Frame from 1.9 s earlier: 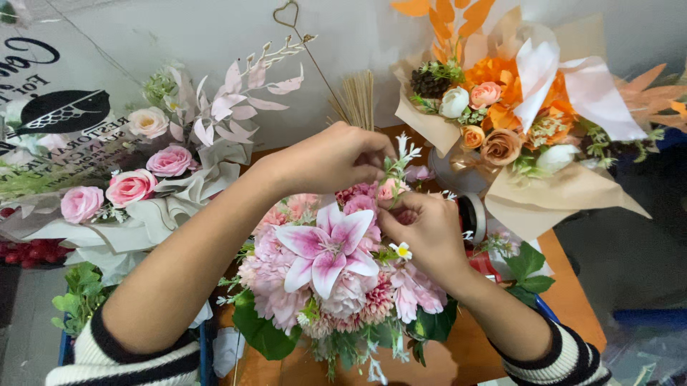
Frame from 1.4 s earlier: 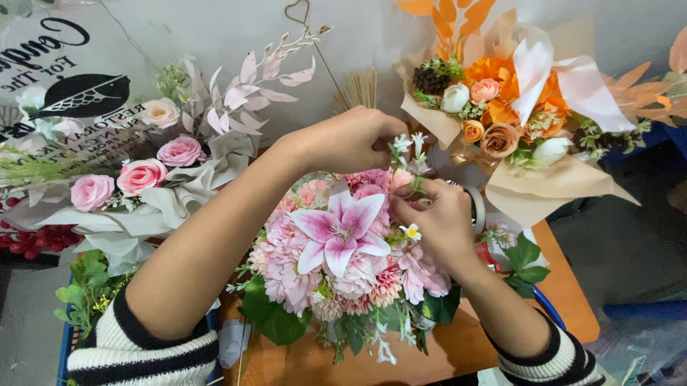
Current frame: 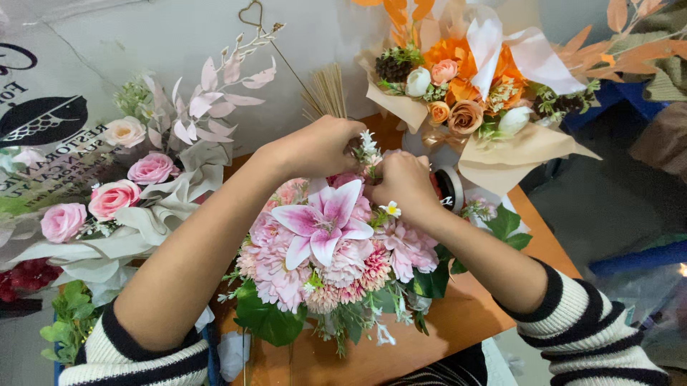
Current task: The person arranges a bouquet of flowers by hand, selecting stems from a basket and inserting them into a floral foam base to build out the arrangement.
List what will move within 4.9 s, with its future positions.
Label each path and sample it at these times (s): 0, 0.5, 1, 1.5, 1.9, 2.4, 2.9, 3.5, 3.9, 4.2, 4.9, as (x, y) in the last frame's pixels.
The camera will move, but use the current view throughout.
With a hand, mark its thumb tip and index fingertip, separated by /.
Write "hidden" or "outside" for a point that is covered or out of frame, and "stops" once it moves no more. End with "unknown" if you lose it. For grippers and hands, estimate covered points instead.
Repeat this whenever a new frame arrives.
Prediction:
left hand: (352, 162)/(360, 149) (353, 165)/(362, 150) (357, 170)/(362, 156) (356, 173)/(356, 160) (354, 173)/(357, 162) (356, 174)/(357, 160) (355, 170)/(359, 159) (355, 170)/(358, 160) (349, 168)/(356, 159) (349, 166)/(355, 159) (348, 170)/(350, 161)
right hand: (362, 186)/(380, 192) (359, 191)/(377, 195) (361, 192)/(377, 195) (371, 197)/(374, 197) (365, 194)/(381, 197) (361, 194)/(376, 193) (366, 196)/(376, 192) stops

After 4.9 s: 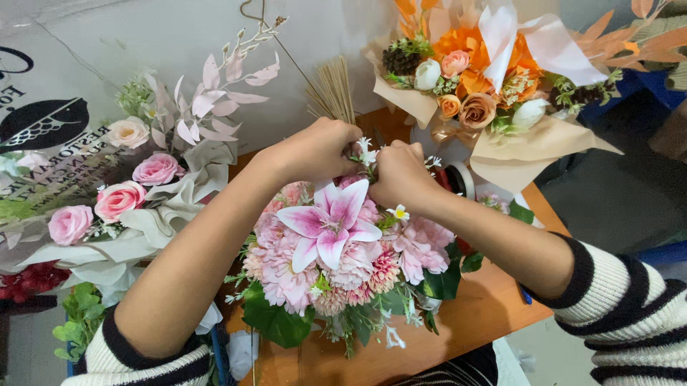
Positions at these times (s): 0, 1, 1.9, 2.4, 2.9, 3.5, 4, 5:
white blossom sprig with pink bud: (366, 157) (368, 162) (382, 163) (386, 156) (386, 156) (386, 156) hidden hidden
left hand: (354, 168)/(356, 159) (351, 172)/(356, 167) (358, 167)/(362, 160) (356, 171)/(362, 151) (275, 171)/(263, 134) (305, 274)/(291, 231) (302, 301)/(292, 255) (292, 334)/(273, 305)
right hand: (375, 192)/(386, 181) (374, 198)/(377, 183) (379, 180)/(388, 183) (417, 183)/(412, 162) (416, 212)/(380, 198) (423, 206)/(384, 199) (407, 273)/(399, 259) (421, 294)/(414, 268)

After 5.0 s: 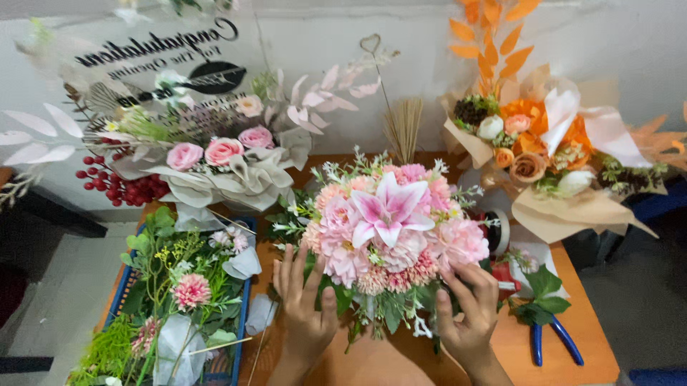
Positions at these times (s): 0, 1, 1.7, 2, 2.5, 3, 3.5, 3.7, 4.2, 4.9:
small green sprig with white bud: hidden hidden hidden hidden hidden (363, 334) (369, 340) (395, 355) (378, 361) (400, 361)
left hand: (328, 288)/(323, 257) (351, 223)/(361, 213) (324, 274)/(317, 237) (322, 303)/(298, 272) (312, 335)/(292, 317) (356, 342)/(344, 324) (360, 350)/(360, 342) (379, 366)/(383, 362) (388, 378)/(388, 369) (391, 366)/(393, 361)
right hand: (444, 292)/(443, 270) (400, 244)/(398, 227) (465, 276)/(459, 260) (465, 304)/(471, 278) (470, 334)/(481, 317) (429, 341)/(461, 323) (447, 362)/(446, 357) (396, 385)/(401, 359) (394, 381)/(398, 361) (467, 333)/(467, 323)

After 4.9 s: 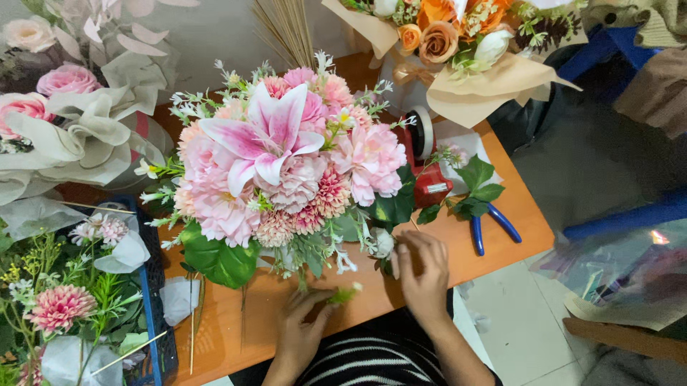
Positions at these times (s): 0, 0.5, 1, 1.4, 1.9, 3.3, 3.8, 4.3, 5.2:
small green sprig with white bud: (343, 294) (342, 287) (339, 286) (340, 285) (339, 284) hidden hidden hidden (299, 292)
pale pink floret sprig: (451, 155) (451, 155) (447, 157) (409, 131) hidden hidden hidden hidden hidden
short wooden skewer: hidden hidden hidden hidden hidden hidden hidden (420, 209) (433, 200)
left hand: (334, 302)/(337, 297) (337, 300)/(335, 292) (337, 299)/(334, 292) (336, 297)/(336, 292) (336, 298)/(335, 293) (321, 285)/(317, 279) (303, 284)/(298, 276) (306, 284)/(301, 270) (278, 307)/(284, 293)
right hand: (403, 247)/(402, 236) (413, 227)/(406, 211) (397, 224)/(385, 232) (372, 233)/(366, 226) (401, 217)/(399, 215) (444, 249)/(440, 251) (408, 219)/(407, 215) (415, 221)/(421, 227) (443, 246)/(445, 224)

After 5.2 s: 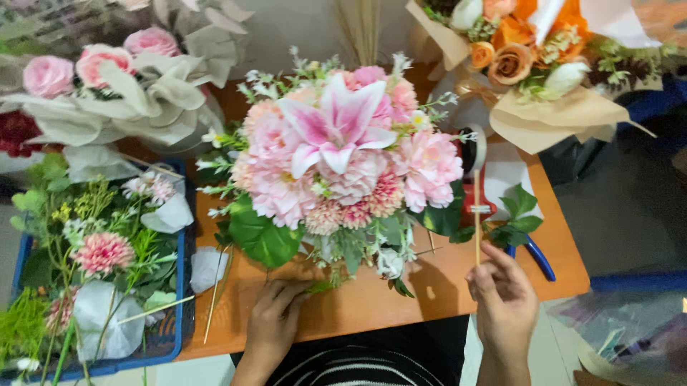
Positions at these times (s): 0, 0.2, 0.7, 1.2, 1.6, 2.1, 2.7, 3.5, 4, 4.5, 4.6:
small green sprig with white bud: (325, 285) (331, 283) (309, 275) (309, 275) (309, 275) (309, 275) (309, 275) (309, 275) (309, 275) (309, 275) hidden
short wooden skewer: (478, 220) (536, 225) (452, 241) (440, 251) (440, 261) (439, 255) stops
white and yellow flower stem with green leaves: hidden hidden hidden hidden hidden hidden (223, 229) (237, 298) (492, 280) (567, 270) (549, 257)
left hand: (302, 296)/(310, 284) (305, 296)/(311, 283) (288, 289)/(269, 268) (226, 256)/(218, 242) (223, 248)/(220, 240) (232, 235)/(223, 231) (221, 235)/(215, 227) (224, 254)/(237, 224) (226, 273)/(206, 250) (258, 187)/(246, 174) (257, 179)/(246, 146)
right hand: (481, 267)/(485, 246) (508, 283)/(528, 263) (453, 270)/(451, 264) (434, 263)/(441, 259) (427, 261)/(434, 260) (259, 289)/(252, 278) (244, 222)/(252, 215) (277, 328)/(272, 331) (434, 350)/(428, 348) (546, 286)/(519, 282) (535, 271)/(511, 271)

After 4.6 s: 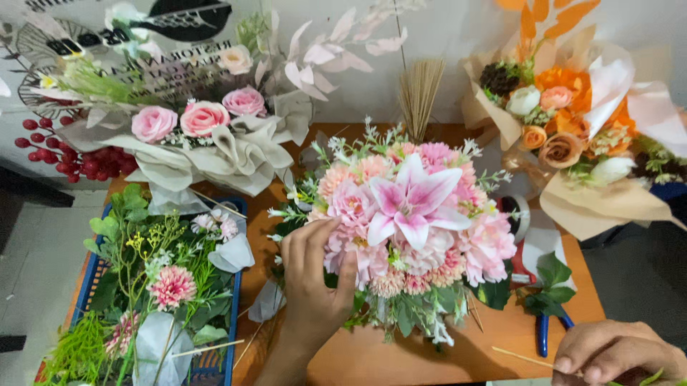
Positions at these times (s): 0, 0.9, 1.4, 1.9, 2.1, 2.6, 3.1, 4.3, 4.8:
white and yellow flower stem with green leaves: (639, 380) (387, 155) (430, 130) (353, 206) (342, 185) (445, 191) (400, 199) (329, 249) (337, 213)
left hand: (350, 255)/(338, 220) (347, 249)/(343, 236) (348, 249)/(335, 252) (353, 253)/(334, 265) (355, 252)/(341, 216) (366, 253)/(359, 240) (363, 252)/(357, 243) (349, 241)/(351, 228) (348, 239)/(352, 233)
right hand: (618, 385)/(587, 375) (383, 205)/(374, 197) (394, 184)/(385, 184) (381, 190)/(372, 187) (371, 202)/(372, 195) (413, 223)/(403, 205) (399, 223)/(380, 206) (365, 226)/(377, 220) (380, 213)/(388, 214)

